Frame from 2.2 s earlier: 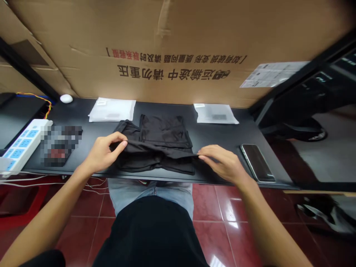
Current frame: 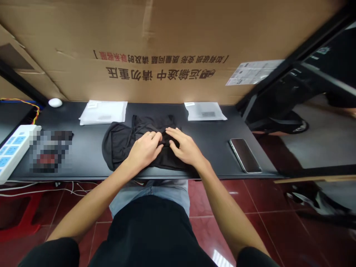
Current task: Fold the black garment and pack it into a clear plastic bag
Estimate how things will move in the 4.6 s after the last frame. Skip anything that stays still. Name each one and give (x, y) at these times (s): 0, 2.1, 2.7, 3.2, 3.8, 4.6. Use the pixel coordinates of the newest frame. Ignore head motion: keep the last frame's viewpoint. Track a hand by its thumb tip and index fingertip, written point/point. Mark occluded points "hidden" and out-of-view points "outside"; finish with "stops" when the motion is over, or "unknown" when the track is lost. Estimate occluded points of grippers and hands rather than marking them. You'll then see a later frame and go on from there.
black fabric garment: (162, 141) (153, 143) (164, 148) (168, 152) (164, 169) (157, 144)
frosted plastic bag: (104, 112) (104, 112) (104, 112) (106, 112) (156, 132) (153, 128)
left hand: (162, 145)/(161, 143) (150, 136)/(148, 135) (133, 129)/(130, 127) (95, 120)/(96, 118) (146, 135)/(146, 137) (145, 135)/(150, 136)
right hand: (170, 141)/(161, 131) (163, 150)/(157, 144) (173, 150)/(156, 143) (182, 157)/(157, 144) (168, 163)/(150, 165) (163, 140)/(154, 131)

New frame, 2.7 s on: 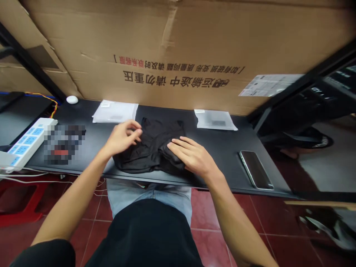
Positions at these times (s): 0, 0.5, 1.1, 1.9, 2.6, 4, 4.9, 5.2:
black fabric garment: (171, 153) (175, 157) (173, 174) (165, 148) (163, 145) hidden hidden hidden
frosted plastic bag: (116, 112) (118, 112) (166, 136) (164, 131) (163, 135) (168, 140) (163, 136) (187, 124)
left hand: (143, 131)/(140, 129) (107, 119)/(108, 116) (155, 138)/(155, 140) (155, 138)/(159, 140) (153, 142)/(154, 145) (152, 142)/(142, 150) (144, 121)/(140, 138) (174, 140)/(167, 152)
right hand: (181, 155)/(164, 147) (189, 164)/(165, 148) (176, 168)/(160, 168) (171, 144)/(162, 135) (168, 148)/(161, 142) (149, 150)/(145, 149) (175, 148)/(174, 139) (199, 132)/(192, 109)

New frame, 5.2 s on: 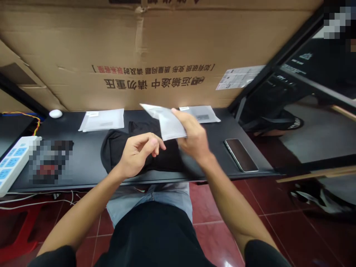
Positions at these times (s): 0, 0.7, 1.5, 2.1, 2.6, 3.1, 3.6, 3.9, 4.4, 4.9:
black fabric garment: (153, 157) (153, 157) (145, 149) (147, 154) (146, 154) (144, 154) (142, 145) (142, 143) (138, 142) (138, 143)
frosted plastic bag: (167, 122) (197, 111) stops
left hand: (157, 139)/(154, 152) (145, 153)/(146, 155) (130, 124)/(131, 122) (130, 153)/(133, 151) (132, 161)/(140, 147) (113, 175)/(122, 170) (111, 139)/(111, 139) (119, 137)/(115, 133) (115, 142)/(106, 140) (110, 147)/(104, 149)
right hand: (183, 128)/(173, 108) (195, 118)/(195, 108) (168, 121)/(166, 119) (175, 151)/(172, 150) (172, 148)/(169, 147) (181, 167)/(174, 162) (177, 134)/(176, 133) (174, 131)/(174, 128) (156, 156)/(151, 137) (128, 164)/(128, 144)

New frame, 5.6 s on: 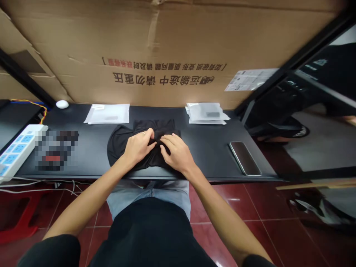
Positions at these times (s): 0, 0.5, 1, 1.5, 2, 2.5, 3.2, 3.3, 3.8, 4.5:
black fabric garment: (157, 142) (149, 141) (147, 137) (153, 142) (151, 143) (155, 141) (161, 149) (162, 150) (164, 147) (159, 147)
frosted plastic bag: (108, 113) (108, 113) (108, 113) (108, 113) (108, 113) (108, 113) (108, 113) (111, 113) (116, 111) (161, 131)
left hand: (154, 143)/(152, 139) (140, 142)/(135, 136) (140, 137)/(135, 138) (147, 146)/(150, 143) (145, 140)/(137, 141) (154, 138)/(150, 134) (110, 123)/(108, 115) (107, 124)/(106, 118) (106, 116)/(105, 114) (142, 136)/(145, 138)
right hand: (162, 145)/(158, 139) (153, 153)/(149, 144) (145, 159)/(141, 146) (153, 152)/(149, 155) (163, 149)/(155, 148) (167, 155)/(154, 142) (173, 156)/(154, 144) (172, 157)/(154, 143) (174, 150)/(157, 139) (167, 148)/(149, 140)

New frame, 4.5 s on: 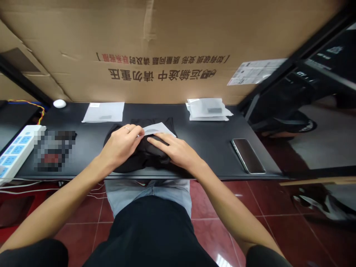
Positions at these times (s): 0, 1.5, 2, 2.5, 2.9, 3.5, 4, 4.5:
frosted plastic bag: (157, 131) (153, 129) (155, 132) (152, 133) (150, 133) (135, 133) (147, 137) (210, 98)
left hand: (140, 135)/(143, 137) (142, 141)/(142, 142) (139, 140)/(132, 150) (139, 142)/(131, 148) (140, 140)/(129, 145) (130, 132)/(119, 142) (142, 136)/(136, 149) (134, 146)/(139, 138)
right hand: (166, 147)/(148, 139) (156, 143)/(152, 134) (144, 138)/(139, 126) (144, 144)/(140, 139) (138, 143)/(140, 146) (156, 139)/(154, 141) (155, 146)/(153, 118) (218, 105)/(205, 92)

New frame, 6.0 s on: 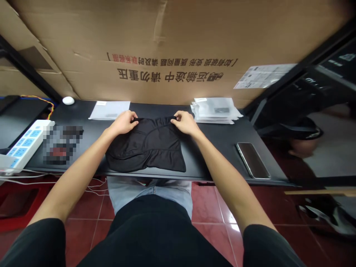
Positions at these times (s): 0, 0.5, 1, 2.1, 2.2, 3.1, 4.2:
black fabric garment: (149, 146) (151, 151) (149, 151) (145, 154) (146, 153) (148, 146) (140, 144)
left hand: (137, 122)/(137, 119) (131, 146)/(133, 145) (137, 148)/(142, 133) (116, 157)/(117, 155) (117, 148)/(116, 149) (118, 135)/(116, 136) (112, 134)/(103, 130)
right hand: (172, 120)/(172, 119) (179, 143)/(175, 144) (165, 149)/(160, 133) (184, 151)/(182, 158) (180, 147)/(181, 153) (176, 137)/(182, 143) (126, 167)/(125, 145)

